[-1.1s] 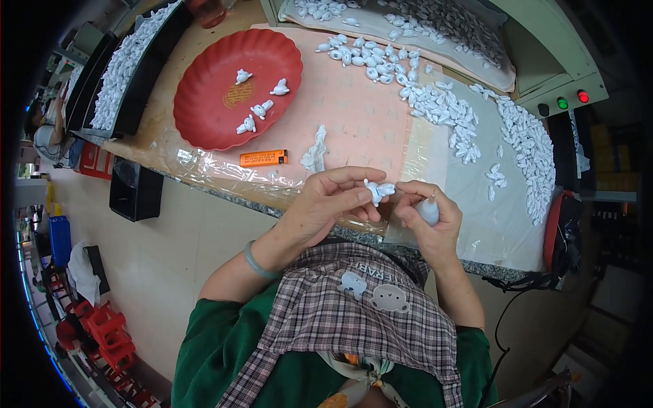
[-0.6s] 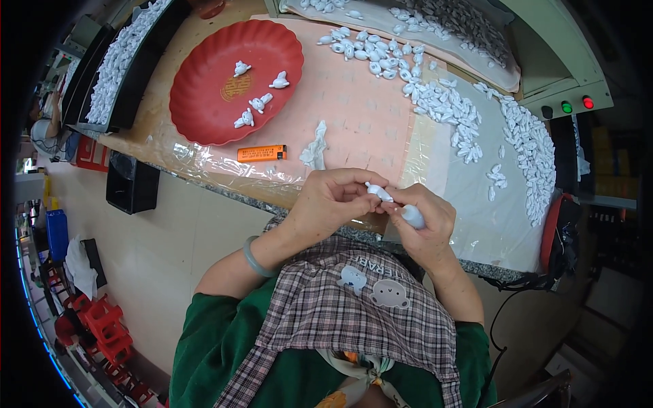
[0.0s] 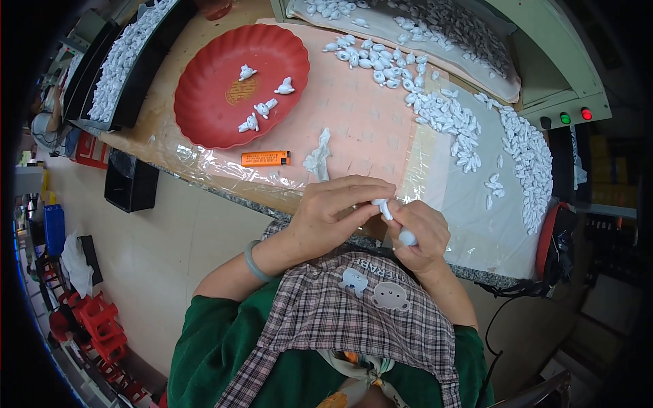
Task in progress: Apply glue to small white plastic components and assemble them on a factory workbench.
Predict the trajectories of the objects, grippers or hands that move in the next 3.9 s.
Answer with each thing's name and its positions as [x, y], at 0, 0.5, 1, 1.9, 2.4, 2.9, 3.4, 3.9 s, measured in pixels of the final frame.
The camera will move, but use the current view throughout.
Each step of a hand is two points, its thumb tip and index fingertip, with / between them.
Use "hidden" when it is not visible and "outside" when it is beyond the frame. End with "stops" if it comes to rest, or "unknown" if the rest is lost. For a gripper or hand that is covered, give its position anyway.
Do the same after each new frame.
small translucent glue bottle: [407, 237] [410, 230] [411, 225] [431, 212] [444, 199] [460, 209] [456, 215] [453, 214]
white plastic figurine: [384, 207] [344, 167] [244, 70] stops
white plastic figurine body: hidden hidden hidden [376, 102] [386, 182] [388, 192] stops
left hand: [371, 208]/[387, 188] [324, 160]/[342, 143] [352, 84]/[361, 76] [375, 110]/[378, 94] [384, 185]/[398, 174] [379, 196]/[392, 182] stops
right hand: [386, 213]/[393, 201] [387, 210]/[399, 201] [397, 208]/[403, 204] [413, 205]/[419, 190] [438, 196]/[447, 181] [472, 213]/[474, 181] [463, 224]/[470, 189] [457, 222]/[465, 190]

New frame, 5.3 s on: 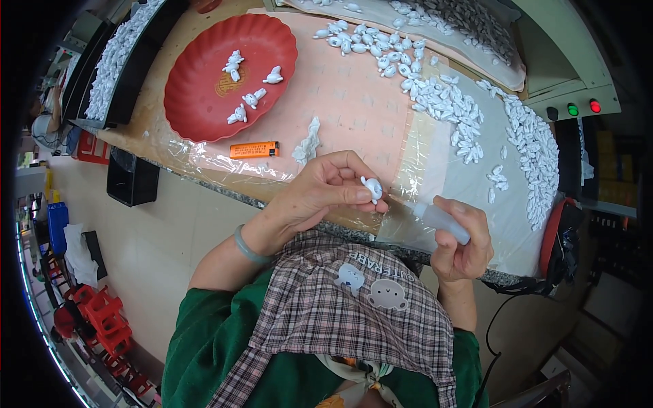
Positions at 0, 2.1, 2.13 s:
small translucent glue bottle: [443, 221] [430, 203] [429, 203]
right hand: [436, 232]/[457, 203] [400, 196]/[403, 189] [398, 197]/[401, 189]

